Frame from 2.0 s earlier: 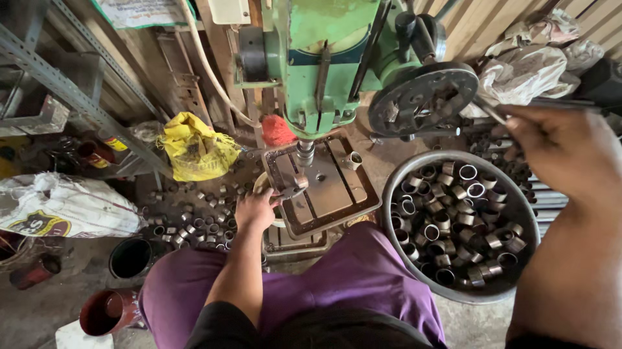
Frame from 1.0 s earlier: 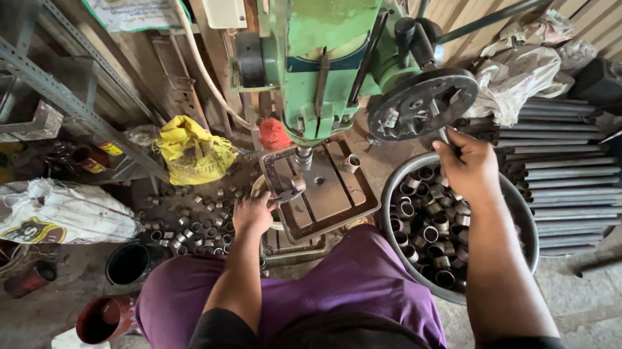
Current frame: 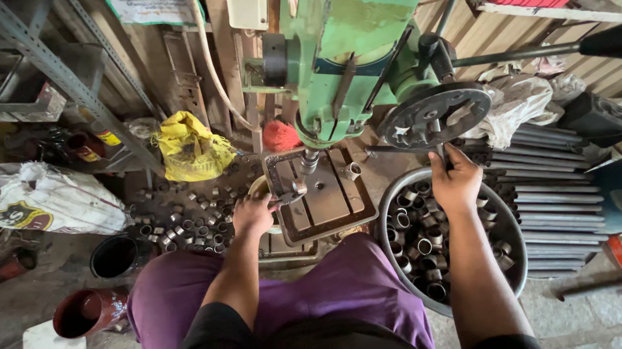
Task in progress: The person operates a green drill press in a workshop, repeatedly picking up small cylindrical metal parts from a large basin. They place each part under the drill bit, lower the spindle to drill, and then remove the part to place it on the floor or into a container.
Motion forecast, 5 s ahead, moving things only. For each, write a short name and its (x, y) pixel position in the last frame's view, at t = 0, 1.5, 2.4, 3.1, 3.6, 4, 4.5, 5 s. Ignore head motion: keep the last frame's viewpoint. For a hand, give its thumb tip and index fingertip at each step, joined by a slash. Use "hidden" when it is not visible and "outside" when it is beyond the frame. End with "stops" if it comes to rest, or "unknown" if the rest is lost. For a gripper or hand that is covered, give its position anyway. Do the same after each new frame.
red-handled pliers: (284, 200) (284, 201) (284, 201) (283, 201) (283, 200) (287, 196) (273, 199) (232, 220)
drill press feed lever with black knobs: (437, 141) (432, 152) (469, 139) (450, 141) (450, 144) (511, 125) stops
left hand: (276, 208)/(271, 199) (276, 209)/(271, 201) (276, 208)/(270, 202) (273, 209)/(269, 200) (274, 209)/(271, 200) (279, 207)/(272, 200) (259, 216)/(259, 203) (230, 231)/(225, 225)
right hand: (433, 154)/(442, 143) (460, 96)/(439, 91) (477, 153)/(463, 143) (446, 159)/(463, 132) (444, 160)/(455, 140) (491, 165)/(557, 135) (495, 213)/(520, 199) (476, 267)/(490, 266)

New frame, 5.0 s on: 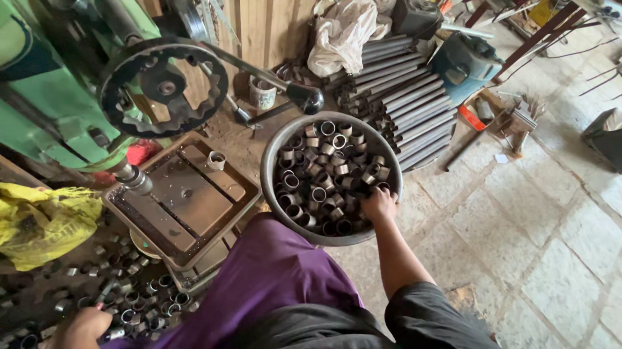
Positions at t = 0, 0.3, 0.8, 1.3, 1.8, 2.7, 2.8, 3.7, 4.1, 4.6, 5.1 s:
red-handled pliers: (105, 293) (130, 276) (171, 253) (217, 233) (215, 235) (153, 239) stops
drill press feed lever with black knobs: (255, 72) (255, 72) (255, 72) (255, 72) (255, 72) (258, 92) (262, 102) (244, 117) (244, 116) (250, 110) (252, 109)
short steel pipe ring: hidden hidden (321, 190) (245, 210) (242, 212) (166, 217) stops
left hand: (107, 306)/(100, 302) (124, 301)/(118, 299) (153, 285)/(161, 272) (194, 267)/(202, 252) (189, 264)/(199, 255) (150, 253)/(141, 247) (149, 253)/(139, 245) stops
right hand: (361, 197)/(372, 189) (368, 199)/(373, 189) (323, 186)/(321, 170) (252, 192)/(244, 198) (242, 197)/(244, 202) (286, 94)/(279, 78) (291, 117)/(280, 103) (260, 132)/(255, 116) (257, 133)/(257, 128) (266, 127)/(263, 120) (268, 126)/(264, 118)

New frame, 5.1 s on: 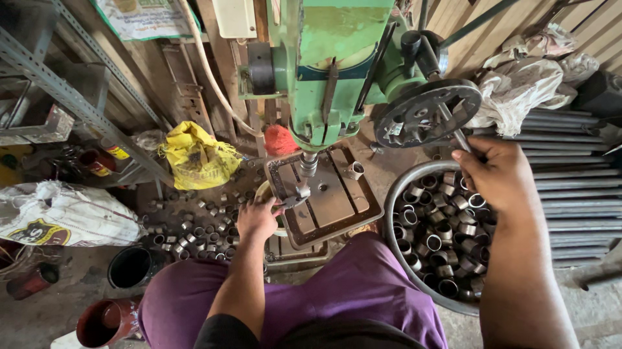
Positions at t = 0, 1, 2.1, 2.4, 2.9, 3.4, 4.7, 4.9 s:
drill press feed lever with black knobs: (459, 137) (438, 142) (425, 144) (422, 142) (469, 146) (451, 136) (512, 128) (512, 128)
left hand: (281, 210)/(275, 204) (282, 211)/(276, 205) (281, 209)/(276, 204) (283, 210)/(277, 203) (279, 214)/(275, 203) (280, 213)/(275, 205) (283, 215)/(276, 203) (267, 221)/(266, 199)
right hand: (455, 155)/(452, 147) (433, 156)/(436, 145) (436, 122)/(424, 126) (461, 22)/(432, 14) (485, 112)/(482, 124) (448, 155)/(448, 134) (502, 197)/(564, 170) (503, 210)/(528, 192)

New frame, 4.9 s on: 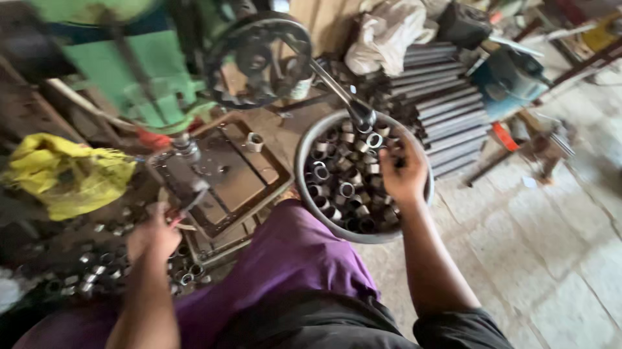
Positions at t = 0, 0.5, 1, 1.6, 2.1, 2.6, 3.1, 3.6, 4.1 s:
red-handled pliers: (187, 207) (126, 246) (189, 234) (253, 223) (251, 220) (192, 207) (194, 204) stops
drill press feed lever with black knobs: (331, 83) (331, 83) (331, 83) (331, 83) (331, 83) (314, 71) (301, 102) (302, 102) (302, 95)
short steel pipe ring: hidden hidden (359, 190) (275, 204) (272, 201) (204, 188) (206, 186) stops
left hand: (174, 231)/(166, 208) (135, 266)/(129, 262) (174, 268)/(174, 260) (232, 251)/(241, 241) (233, 245)/(236, 239) (188, 216)/(178, 215) (186, 217)/(179, 212) (189, 216)/(179, 211) (189, 212)/(179, 209)
right hand: (383, 152)/(398, 129) (357, 200)/(362, 193) (365, 187)/(359, 181) (286, 205)/(278, 207) (284, 194)/(277, 189) (411, 91)/(384, 96) (331, 120)/(326, 91) (320, 114)/(327, 129) (315, 113)/(322, 128)

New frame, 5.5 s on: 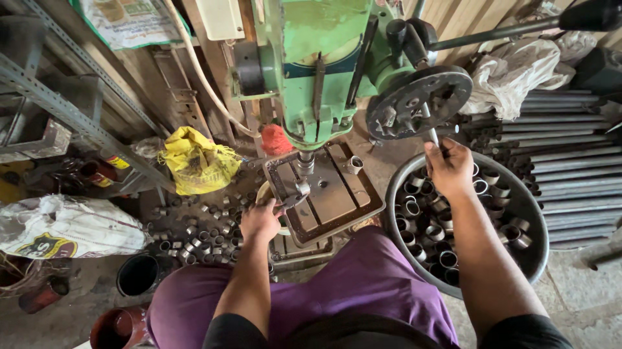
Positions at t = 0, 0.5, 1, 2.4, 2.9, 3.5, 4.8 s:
red-handled pliers: (290, 201) (289, 202) (290, 201) (289, 202) (283, 197) (272, 205) (346, 231)
drill press feed lever with black knobs: (431, 129) (425, 137) (428, 140) (424, 127) (497, 114) stops
short steel pipe ring: (302, 187) (302, 188) (302, 188) (302, 189) (298, 183) (285, 189) hidden
left hand: (281, 211)/(275, 201) (281, 211)/(276, 208) (280, 211)/(275, 205) (281, 213)/(274, 199) (282, 223)/(268, 204) (261, 224)/(256, 212) (313, 251)/(320, 247)
right hand: (427, 144)/(426, 155) (434, 117)/(426, 123) (427, 25)/(407, 6) (416, 132)/(417, 122) (467, 146)/(541, 106) (445, 234)/(441, 211) (384, 234)/(372, 208)

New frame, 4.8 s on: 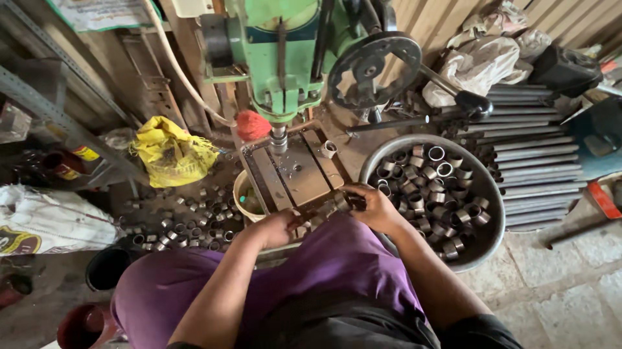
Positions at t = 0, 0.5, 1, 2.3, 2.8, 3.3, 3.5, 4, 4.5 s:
red-handled pliers: (318, 213) (313, 215) (310, 217) (265, 188) stops
drill press feed lever with black knobs: (437, 80) (437, 80) (437, 80) (398, 108) (397, 106) (402, 104) (393, 106) (385, 105) (382, 106)
short steel pipe ring: (341, 199) (332, 201) (332, 206) (278, 175) stops
left hand: (285, 233)/(293, 229) (292, 234)/(299, 231) (286, 235)/(296, 228) (257, 198)/(251, 192) stops
right hand: (353, 214)/(341, 189) (342, 216)/(332, 192) (346, 213)/(331, 191) (406, 126)/(400, 124) (400, 123)/(397, 113) (411, 125)/(410, 127) (397, 124)/(398, 128) (390, 122)/(391, 114) (388, 121)/(392, 121)

